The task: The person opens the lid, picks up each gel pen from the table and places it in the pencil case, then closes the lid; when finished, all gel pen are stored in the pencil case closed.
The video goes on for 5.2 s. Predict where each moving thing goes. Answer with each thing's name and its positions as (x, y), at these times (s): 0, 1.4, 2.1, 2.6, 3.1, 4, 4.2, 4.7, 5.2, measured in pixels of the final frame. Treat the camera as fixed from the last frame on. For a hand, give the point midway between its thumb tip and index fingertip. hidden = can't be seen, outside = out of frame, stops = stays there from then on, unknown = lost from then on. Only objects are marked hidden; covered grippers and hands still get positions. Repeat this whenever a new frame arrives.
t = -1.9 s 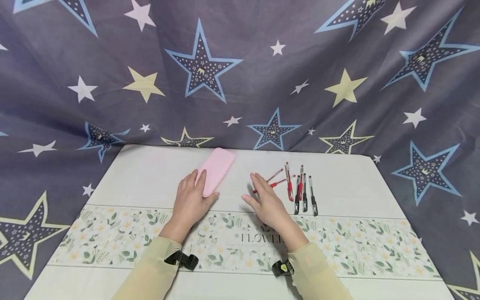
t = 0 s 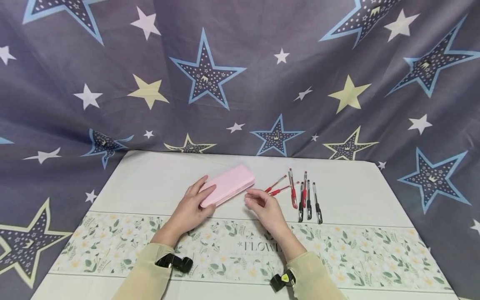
right hand: (242, 194) (229, 188) (227, 185) (228, 185) (227, 185) (228, 185) (229, 181) (242, 181) (244, 187)

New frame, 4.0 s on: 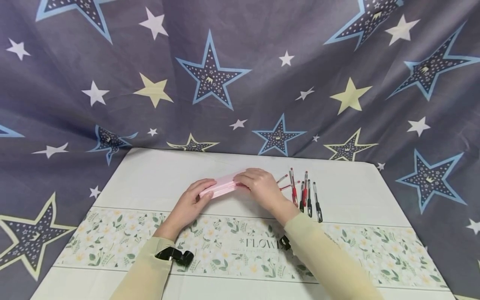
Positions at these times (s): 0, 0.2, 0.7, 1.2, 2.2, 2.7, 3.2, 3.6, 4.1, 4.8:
left hand: (210, 187) (211, 188) (211, 191) (207, 199) (201, 191) (191, 180) (186, 177) (185, 175) (189, 175) (190, 176)
right hand: (230, 183) (232, 179) (244, 179) (246, 186) (247, 186) (245, 194) (244, 197) (243, 204) (242, 210) (243, 210)

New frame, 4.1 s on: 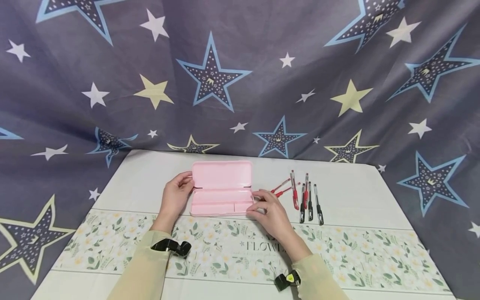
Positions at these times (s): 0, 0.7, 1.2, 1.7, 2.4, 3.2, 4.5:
right hand: (243, 212) (243, 213) (244, 206) (255, 193) (285, 175) (289, 168) (291, 169)

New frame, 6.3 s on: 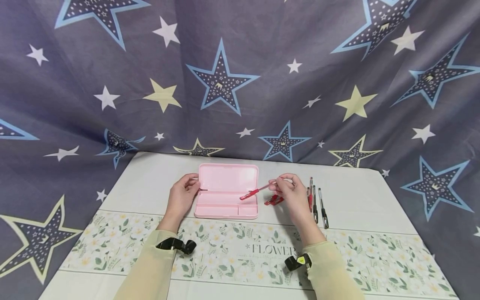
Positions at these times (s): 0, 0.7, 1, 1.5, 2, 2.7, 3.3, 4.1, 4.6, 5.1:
red gel pen: (258, 191) (238, 193) (234, 195) (227, 198) (225, 201) stops
right hand: (273, 178) (251, 185) (245, 188) (242, 195) (241, 199) (243, 199) (262, 188) (292, 183) (294, 186) (292, 190)

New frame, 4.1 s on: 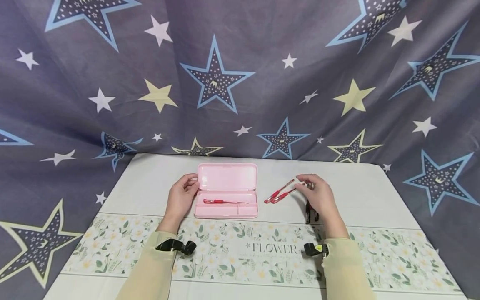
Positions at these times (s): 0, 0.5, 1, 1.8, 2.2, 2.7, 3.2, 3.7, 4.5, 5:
red gel pen: (288, 193) (288, 193) (288, 193) (289, 195) (289, 198) (287, 197) (287, 189) (280, 184) (246, 190) (233, 193)
right hand: (292, 180) (294, 184) (292, 187) (291, 191) (290, 195) (290, 195) (292, 188) (285, 184) (251, 189) (238, 191)

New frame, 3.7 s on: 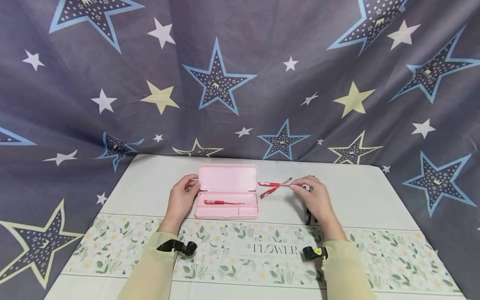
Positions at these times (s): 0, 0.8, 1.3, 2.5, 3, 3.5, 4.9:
red gel pen: (281, 185) (247, 191) (234, 193) (229, 197) stops
right hand: (286, 184) (252, 189) (239, 192) (233, 195) (234, 194) (247, 187) (272, 181)

